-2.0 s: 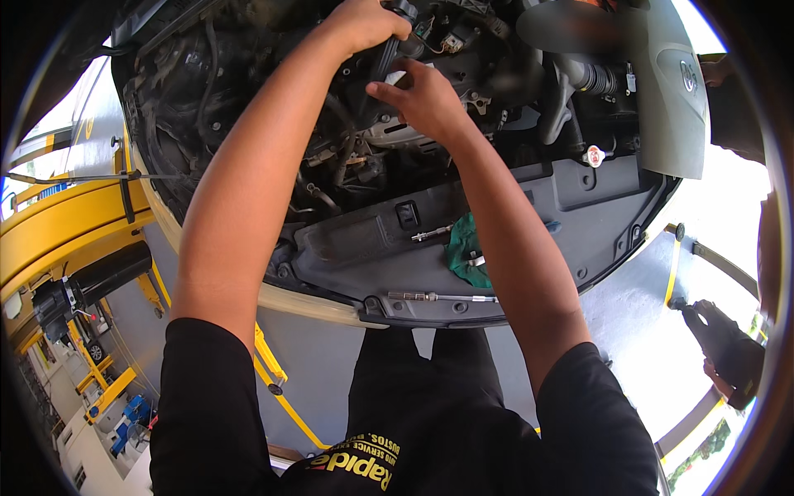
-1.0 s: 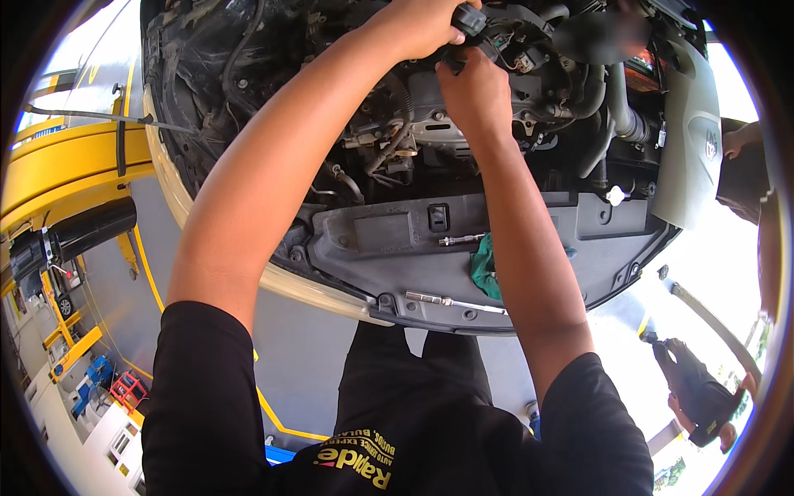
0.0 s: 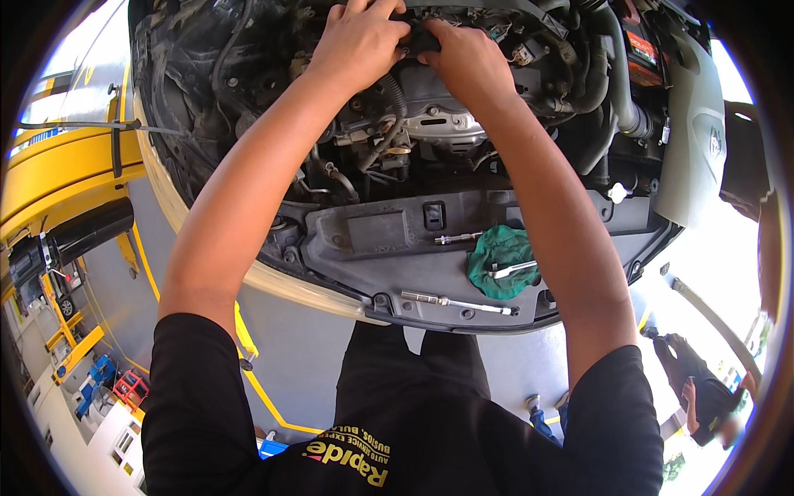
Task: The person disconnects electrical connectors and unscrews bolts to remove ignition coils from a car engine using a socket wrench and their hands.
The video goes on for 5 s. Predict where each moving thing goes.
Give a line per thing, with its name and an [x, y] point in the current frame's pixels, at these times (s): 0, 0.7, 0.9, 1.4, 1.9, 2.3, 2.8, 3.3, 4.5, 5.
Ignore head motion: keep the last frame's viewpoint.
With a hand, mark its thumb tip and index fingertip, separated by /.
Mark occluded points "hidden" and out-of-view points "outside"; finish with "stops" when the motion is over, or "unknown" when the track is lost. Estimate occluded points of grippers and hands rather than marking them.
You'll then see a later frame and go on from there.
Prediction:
short socket extension: [458, 238] [458, 238] [458, 238] [458, 238] [458, 238] [458, 238] [462, 236] [464, 238] [430, 137] [436, 97]
left hand: [395, 39]/[400, 34] [408, 43]/[403, 44] [405, 43]/[408, 26] [425, 57]/[412, 44] [411, 53]/[401, 36] [436, 234]/[438, 224] [456, 245]/[448, 235] [457, 248]/[452, 237] [452, 134]/[435, 110] [451, 93]/[405, 74]
right hand: [421, 56]/[427, 29] [432, 56]/[434, 40] [441, 67]/[443, 50] [524, 238]/[525, 222] [516, 253]/[516, 235] [506, 282]/[507, 272] [489, 229]/[489, 216] outside [444, 37]/[450, 34] [436, 62]/[445, 47]

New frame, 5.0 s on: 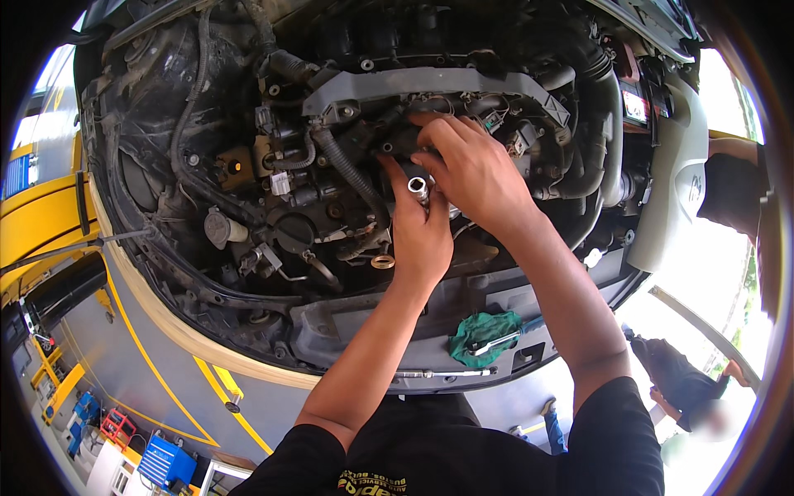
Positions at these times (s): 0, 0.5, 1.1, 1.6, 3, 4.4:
short socket extension: [418, 188] [415, 186] [420, 186] [436, 195] [361, 328] [372, 135]
small bolt: [413, 133] [402, 142] [387, 146] hidden hidden hidden
left hand: [436, 187]/[384, 157] [431, 193]/[377, 159] [436, 201]/[382, 156] [444, 218]/[400, 168] [375, 332]/[379, 321] [389, 133]/[379, 98]
right hand: [422, 158]/[433, 141] [410, 151]/[412, 134] [404, 149]/[405, 139] [401, 144]/[414, 136] [395, 135]/[408, 123] [392, 133]/[400, 104]

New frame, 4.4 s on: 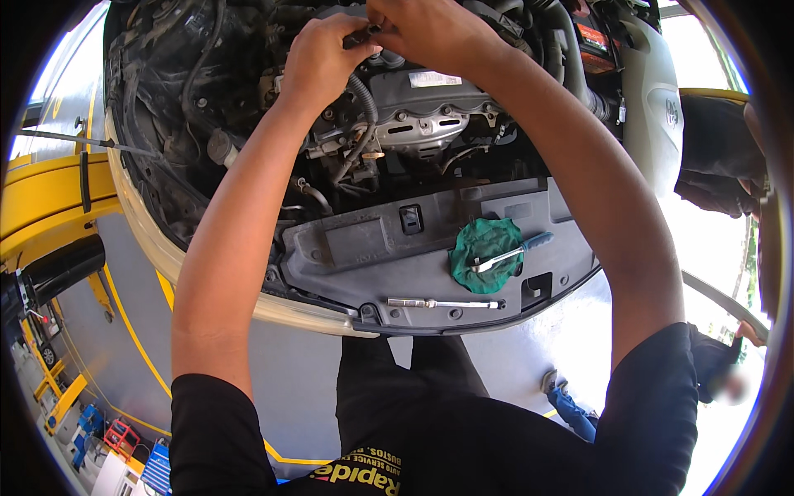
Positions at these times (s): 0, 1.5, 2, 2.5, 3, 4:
left hand: [375, 47]/[366, 23] [375, 51]/[376, 41] [374, 50]/[378, 36] [366, 45]/[373, 25] [372, 48]/[378, 33] [367, 51]/[374, 32]
right hand: [376, 33]/[381, 17] [389, 48]/[399, 41] [399, 49]/[406, 43] [385, 44]/[399, 35] [389, 43]/[405, 39] [388, 51]/[396, 51]

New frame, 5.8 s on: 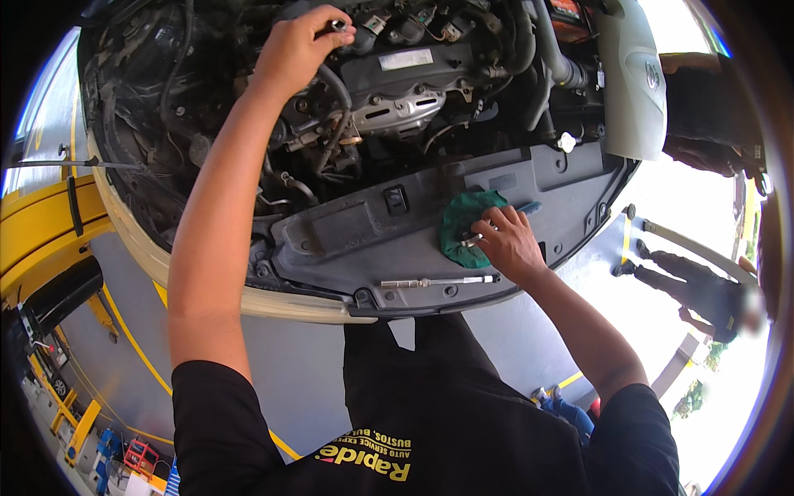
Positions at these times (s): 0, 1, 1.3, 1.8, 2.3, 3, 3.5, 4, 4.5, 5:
short socket extension: [335, 26] [355, 27] [341, 30] hidden hidden hidden hidden hidden [518, 212] [474, 255]
blue-handled ratchet wrench: [502, 223] outside outside [414, 44] outside [412, 16] outside outside [545, 155] [509, 225]
green cloth: [469, 227] [469, 227] [469, 227] [469, 227] [469, 227] [469, 227] [469, 227] [469, 227] [469, 227] [413, 220]
left hand: [345, 37]/[343, 22] [362, 43]/[353, 31] [356, 41]/[346, 31] [338, 40]/[334, 29] [351, 45]/[340, 32] [356, 42]/[344, 30] [354, 44]/[344, 32] [354, 43]/[345, 32] [486, 188]/[475, 170] [413, 239]/[408, 226]
right hand: [481, 240]/[480, 229] [349, 12]/[366, 10] [352, 27]/[368, 18] [340, 39]/[372, 32] [360, 33]/[349, 18] [363, 33]/[356, 14] [371, 32]/[356, 20] [366, 38]/[358, 17] [525, 154]/[509, 165] [469, 241]/[483, 228]

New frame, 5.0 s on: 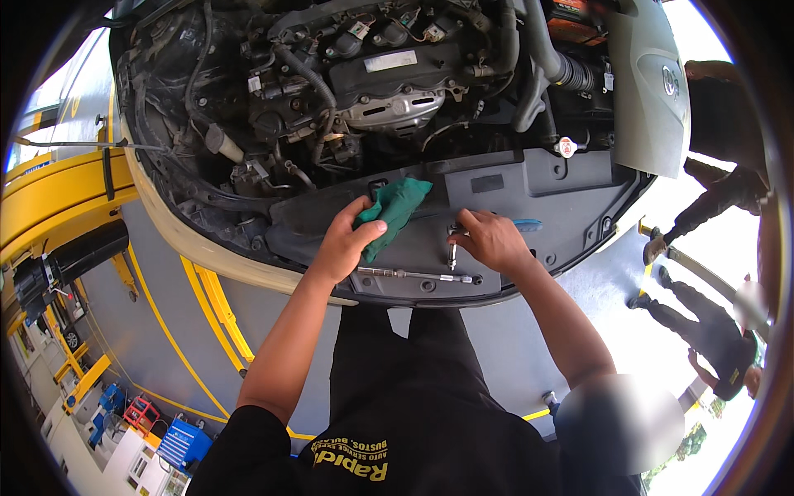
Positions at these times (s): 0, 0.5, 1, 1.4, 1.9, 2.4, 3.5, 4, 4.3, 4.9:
blue-handled ratchet wrench: [494, 227] [477, 220] [486, 217] stops
green cloth: [392, 213] [324, 265] [327, 237] [376, 259] [381, 313] [338, 338] [275, 300] [285, 351] [313, 357] [301, 290]
left hand: [385, 230]/[387, 218] [279, 242]/[312, 224] [292, 216]/[328, 201] [360, 214]/[395, 227] [346, 267]/[393, 272] [300, 303]/[330, 301] [246, 263]/[275, 260] [257, 301]/[288, 316] [275, 326]/[313, 316] [273, 262]/[306, 255]
right hand: [451, 240]/[469, 228] [445, 237]/[448, 220] [341, 181]/[351, 165] [445, 287]/[434, 278] [491, 386]/[508, 363] [474, 367]/[490, 337] [417, 326]/[434, 326] [472, 261]/[475, 249] [464, 219]/[456, 206] [352, 156]/[364, 143]

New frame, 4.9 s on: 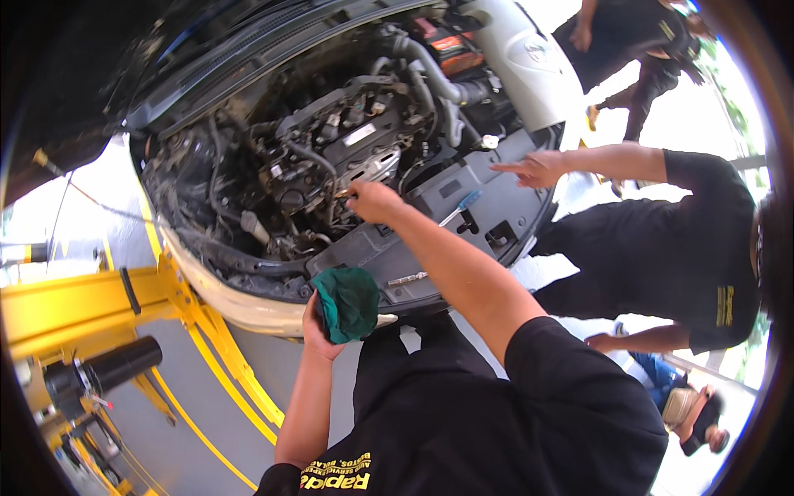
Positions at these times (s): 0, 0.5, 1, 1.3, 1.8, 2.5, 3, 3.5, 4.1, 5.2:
short socket extension: [440, 247] [440, 247] [433, 246] [411, 212] [378, 201] [287, 153] [279, 160] [272, 168] hidden hidden
blue-handled ratchet wrench: [459, 208] [459, 208] [449, 211] [433, 181] [407, 177] [316, 141] [319, 183] [315, 160] [297, 148] [317, 183]
green cloth: [346, 303] [332, 310] [343, 327] [327, 284] [249, 215] [277, 169] [273, 166] hidden hidden hidden
black corrugated hose: [323, 162] [323, 162] [323, 162] [323, 162] [301, 177] [285, 181] [282, 178] [284, 173] [288, 174] [282, 181]
left hand: [318, 292]/[341, 279] [297, 288]/[329, 283] [326, 294]/[353, 294] [327, 253]/[331, 235] [296, 181]/[299, 167] [286, 180]/[276, 167] [286, 172]/[272, 162] [290, 173]/[276, 152] [286, 167]/[278, 149] [285, 166]/[279, 149]
right hand: [349, 205]/[353, 196] [440, 220]/[428, 213] [436, 229]/[427, 221] [431, 191]/[423, 183] [398, 189]/[398, 182] [294, 144]/[306, 131] [287, 170]/[295, 170] [295, 152]/[286, 145] [287, 149]/[286, 146] [299, 168]/[297, 159]

